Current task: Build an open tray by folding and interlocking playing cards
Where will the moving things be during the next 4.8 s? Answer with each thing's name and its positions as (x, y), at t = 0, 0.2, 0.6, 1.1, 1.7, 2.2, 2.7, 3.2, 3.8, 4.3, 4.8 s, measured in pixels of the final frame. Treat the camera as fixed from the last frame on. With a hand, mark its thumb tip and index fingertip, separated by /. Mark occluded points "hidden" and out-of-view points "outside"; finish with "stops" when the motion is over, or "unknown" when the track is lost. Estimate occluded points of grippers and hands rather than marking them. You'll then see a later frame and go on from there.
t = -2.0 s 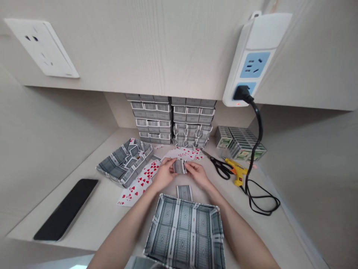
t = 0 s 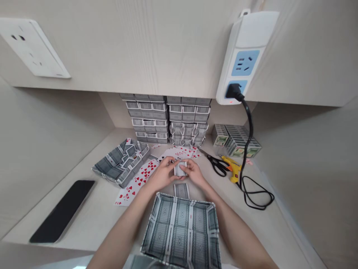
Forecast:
folded grey-backed card piece: (180, 170) (182, 175) (179, 176) (177, 180) stops
red hearts playing card: (149, 168) (149, 168) (149, 168) (149, 168) (155, 165) (167, 163) (183, 159) (189, 156) (186, 158) (185, 158) (182, 160)
left hand: (178, 176)/(181, 162) (162, 164)/(164, 152) (95, 196)/(80, 184) (128, 188)/(130, 177) (154, 170)/(155, 161) (165, 171)/(168, 154) (175, 160)/(177, 153) (175, 168)/(171, 158) (174, 168)/(171, 157) (174, 170)/(171, 158) (175, 172)/(174, 157)
right hand: (181, 167)/(181, 164) (182, 167)/(181, 167) (179, 170)/(177, 171) (180, 170)/(178, 171) (180, 170)/(179, 172) (183, 166)/(180, 168) (189, 161)/(189, 162) (193, 158)/(195, 156) (190, 159)/(191, 158) (189, 159)/(190, 157) (186, 160)/(186, 159)

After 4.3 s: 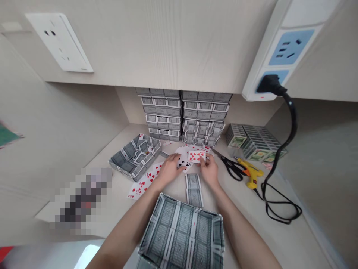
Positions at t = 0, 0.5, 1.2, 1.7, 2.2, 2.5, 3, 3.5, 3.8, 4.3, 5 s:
left hand: (185, 169)/(182, 156) (186, 171)/(186, 155) (189, 166)/(184, 150) (182, 159)/(181, 164) (184, 162)/(179, 169) (184, 161)/(179, 169) (183, 160)/(183, 168) (184, 162)/(183, 169) (187, 163)/(185, 166) (187, 162)/(184, 165) (185, 159)/(182, 166)
right hand: (201, 158)/(202, 156) (198, 159)/(198, 158) (193, 162)/(193, 164) (193, 163)/(193, 163) (193, 163)/(191, 162) (192, 163)/(192, 163) (194, 162)/(194, 165) (193, 163)/(193, 163) (192, 163)/(192, 164) (191, 165)/(193, 167) (188, 169)/(191, 168)

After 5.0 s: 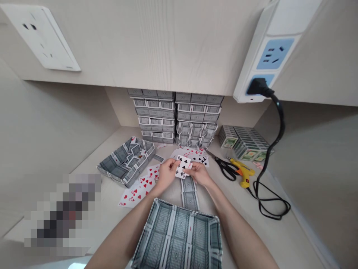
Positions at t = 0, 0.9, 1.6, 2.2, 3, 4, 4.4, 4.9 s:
left hand: (180, 162)/(177, 169) (180, 163)/(175, 170) (179, 164)/(175, 171) (180, 164)/(175, 172) (180, 166)/(175, 172) (180, 166)/(178, 172) (184, 170)/(182, 174) (183, 165)/(180, 171)
right hand: (183, 171)/(186, 170) (184, 168)/(186, 169) (186, 166)/(187, 169) (186, 166)/(186, 167) (187, 165)/(188, 169) (187, 166)/(187, 172) (189, 165)/(189, 171) (193, 161)/(187, 167)

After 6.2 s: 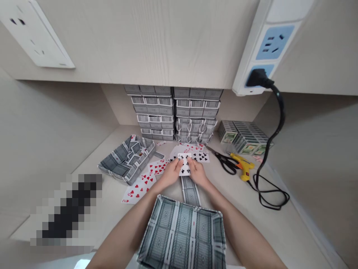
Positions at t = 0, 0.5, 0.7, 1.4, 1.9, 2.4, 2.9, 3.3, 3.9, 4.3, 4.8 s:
left hand: (183, 162)/(182, 168) (184, 162)/(182, 169) (183, 161)/(181, 167) (180, 158)/(181, 165) (179, 161)/(180, 159) (178, 161)/(180, 159) (177, 160)/(180, 158) (177, 160)/(179, 160) (175, 159)/(177, 160) (176, 157)/(177, 161) (174, 157)/(175, 161)
right hand: (189, 160)/(188, 169) (190, 159)/(189, 164) (189, 159)/(189, 165) (188, 161)/(186, 165) (189, 161)/(186, 160) (189, 161)/(188, 160) (188, 160)/(187, 157) (187, 160)/(187, 159) (184, 163)/(183, 162) (183, 163)/(181, 161) (182, 168)/(183, 167)

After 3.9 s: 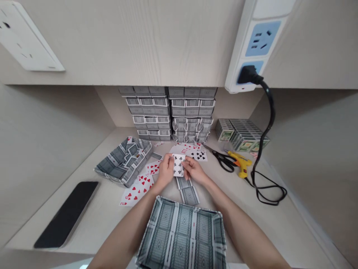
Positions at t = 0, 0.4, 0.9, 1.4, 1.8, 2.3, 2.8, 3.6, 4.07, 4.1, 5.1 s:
left hand: (172, 159)/(175, 160) (173, 157)/(174, 161) (172, 157)/(172, 162) (173, 157)/(173, 162) (182, 162)/(181, 161) (180, 160)/(179, 161) (176, 156)/(176, 153) (176, 159)/(176, 151) (176, 159)/(176, 152) (176, 159)/(176, 152) (176, 159)/(179, 154)
right hand: (182, 163)/(180, 162) (181, 163)/(179, 161) (179, 168)/(181, 167) (178, 167)/(182, 169) (177, 168)/(179, 171) (175, 172)/(179, 180) (182, 163)/(181, 163) (184, 161)/(183, 159) stops

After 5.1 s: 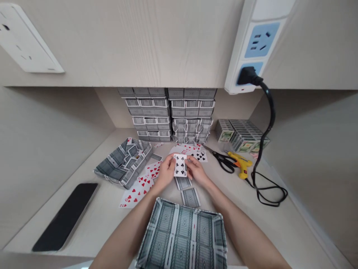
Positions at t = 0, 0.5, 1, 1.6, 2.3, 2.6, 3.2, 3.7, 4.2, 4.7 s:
six of clubs playing card: (180, 165) (180, 166) (180, 168) (181, 169) (180, 173) (181, 174) (181, 176) (180, 176) (180, 175) (180, 172)
left hand: (176, 160)/(179, 156) (176, 161)/(177, 160) (175, 161)/(177, 161) (179, 160)/(177, 163) (180, 163)/(177, 165) (179, 165)/(175, 162) (180, 167)/(177, 166) (180, 163)/(178, 172) (181, 163)/(177, 171) (178, 160)/(177, 168)
right hand: (185, 161)/(183, 161) (185, 160)/(183, 160) (184, 161)/(182, 160) (185, 162)/(184, 162) (185, 162)/(185, 171) (184, 165)/(185, 171) (183, 164)/(185, 173) (181, 165)/(187, 175) (181, 165)/(187, 174) (181, 163)/(184, 171)

